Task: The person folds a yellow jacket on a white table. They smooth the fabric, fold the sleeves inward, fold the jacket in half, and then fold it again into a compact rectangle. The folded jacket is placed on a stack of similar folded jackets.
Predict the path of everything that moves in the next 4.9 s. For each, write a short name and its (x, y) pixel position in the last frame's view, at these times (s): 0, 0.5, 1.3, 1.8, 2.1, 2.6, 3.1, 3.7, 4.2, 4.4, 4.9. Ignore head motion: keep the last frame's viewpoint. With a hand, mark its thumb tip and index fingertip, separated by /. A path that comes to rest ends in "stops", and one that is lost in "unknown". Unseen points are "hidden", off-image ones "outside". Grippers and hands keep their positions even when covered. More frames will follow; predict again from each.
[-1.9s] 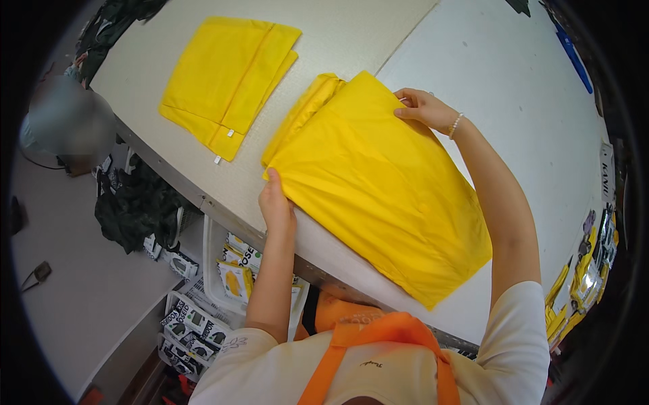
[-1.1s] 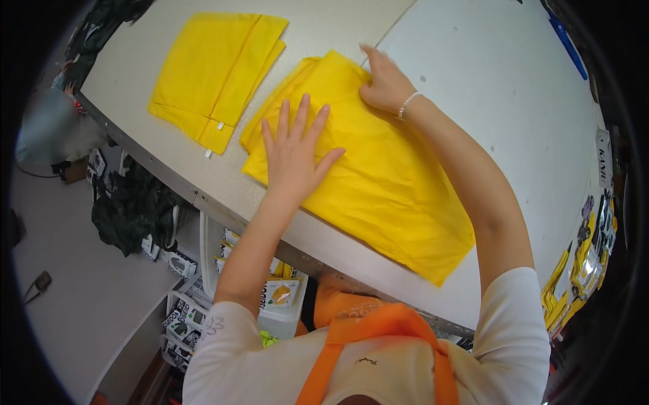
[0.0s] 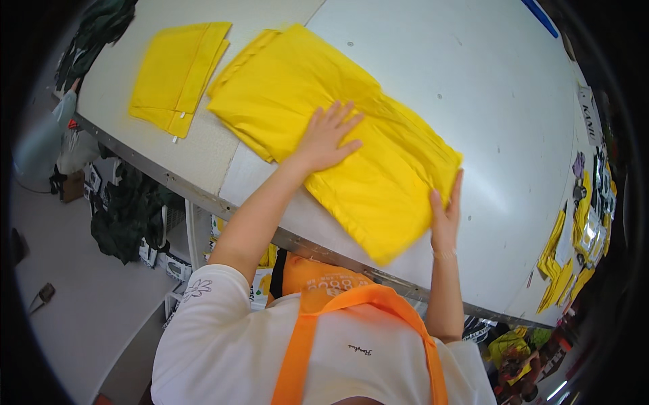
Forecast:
yellow jacket: (345, 147) (350, 155) (358, 162) (354, 156) (370, 128) (390, 207) (390, 203) (385, 195) (370, 221) (367, 231) (354, 176)
left hand: (359, 145)/(359, 115) (349, 148)/(368, 136) (333, 135)/(325, 101) (302, 101)/(294, 103) (322, 89)/(310, 74) (333, 266)/(335, 256) (378, 190)/(387, 160) (370, 189)/(373, 161) (345, 242)/(326, 219) (337, 261)/(322, 238) (325, 204)/(302, 188)
right hand: (435, 190)/(464, 170) (380, 128)/(399, 99) (386, 132)/(398, 103) (398, 103)/(401, 99) (443, 114)/(441, 92) (423, 267)/(418, 262) (412, 187)/(436, 167) (431, 160)/(429, 164) (397, 224)/(427, 206) (397, 236)/(430, 218) (356, 202)/(387, 168)

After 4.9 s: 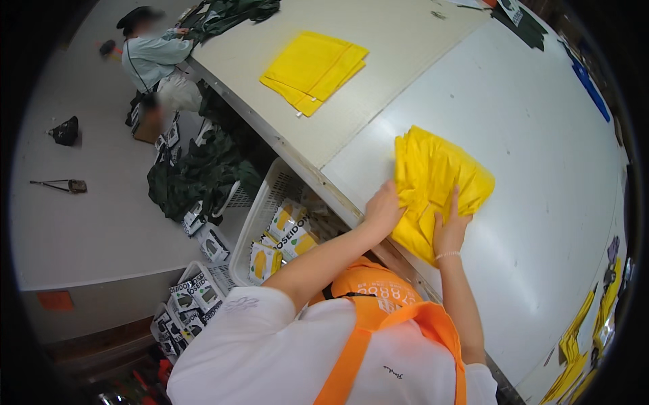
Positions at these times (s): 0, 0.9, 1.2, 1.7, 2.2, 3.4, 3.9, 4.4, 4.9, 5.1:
yellow jacket: (436, 190) (427, 139) (493, 218) (457, 259) (450, 229) (446, 263) (463, 246) (456, 221) (442, 223) (454, 227)
yellow zippered pouch: (314, 69) (339, 78) (414, 168) (430, 172) (458, 172) (477, 197) (494, 203) (483, 187) (476, 190) (485, 196)
left hand: (406, 207)/(393, 188) (367, 113)/(360, 95) (423, 201)/(427, 187) (432, 194)/(430, 190) (404, 184)/(403, 183) (468, 245)/(481, 236) (439, 227)/(449, 211) (449, 234)/(451, 224) (443, 233)/(444, 226) (447, 250)/(453, 242)
right hand: (431, 214)/(462, 190) (424, 174)/(437, 135) (486, 230)/(498, 219) (450, 297)/(468, 262) (447, 246)/(460, 218) (457, 232)/(464, 217) (489, 214)/(503, 203) (475, 218)/(482, 221) (448, 199)/(457, 196) (472, 184)/(483, 173)

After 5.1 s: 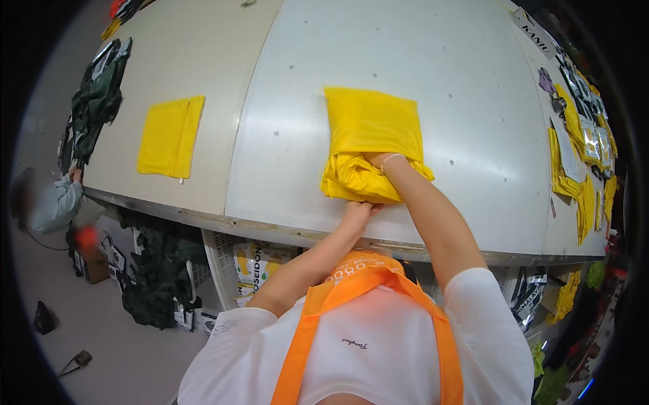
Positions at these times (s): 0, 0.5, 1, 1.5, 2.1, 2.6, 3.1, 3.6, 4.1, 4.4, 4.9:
yellow jacket: (363, 177) (382, 141) (394, 139) (426, 147) (430, 150) (412, 161) (424, 174) (434, 185) (443, 184) (455, 196) (457, 184)
yellow zippered pouch: (374, 130) (382, 114) (389, 119) (403, 128) (395, 125) (399, 140) (416, 154) (416, 164) (426, 165) (433, 179) (429, 179)
left hand: (375, 199)/(376, 188) (378, 171)/(381, 165) (401, 153)/(428, 133) (410, 159)/(438, 139) (406, 152)/(424, 144) (411, 169)/(429, 164) (408, 192)/(416, 166) (404, 215)/(404, 208) (421, 207)/(418, 202) (417, 229)/(422, 224) (446, 214)/(461, 183)
right hand: (352, 130)/(357, 112) (393, 181)/(389, 179) (392, 175)/(385, 169) (414, 173)/(415, 168) (428, 172)/(435, 171) (392, 203)/(386, 195) (411, 201)/(408, 199) (410, 226)/(410, 226) (417, 228)/(417, 227) (431, 235)/(431, 233) (453, 211)/(464, 198)

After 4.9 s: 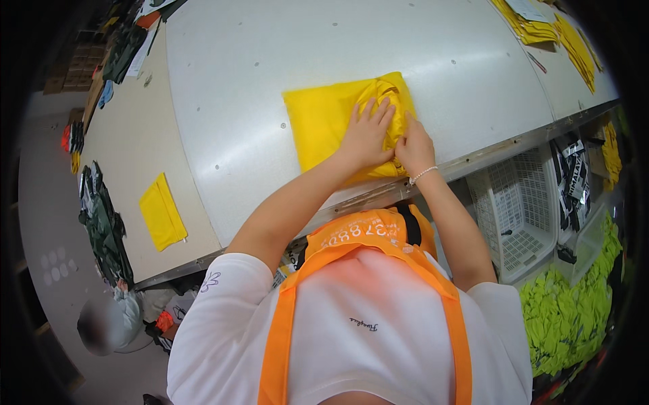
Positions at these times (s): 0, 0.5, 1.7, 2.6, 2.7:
yellow jacket: (387, 109) (361, 119) hidden hidden hidden
yellow zippered pouch: (350, 127) (331, 162) (346, 162) (334, 155) (332, 150)
left hand: (394, 147)/(390, 107) (370, 145)/(358, 117) (334, 107)/(336, 107) (334, 94)/(329, 99) (336, 89)/(330, 92)
right hand: (402, 139)/(407, 118) (376, 125)/(377, 124) (345, 103)/(344, 105) (395, 191)/(395, 187) (396, 188)/(396, 183)

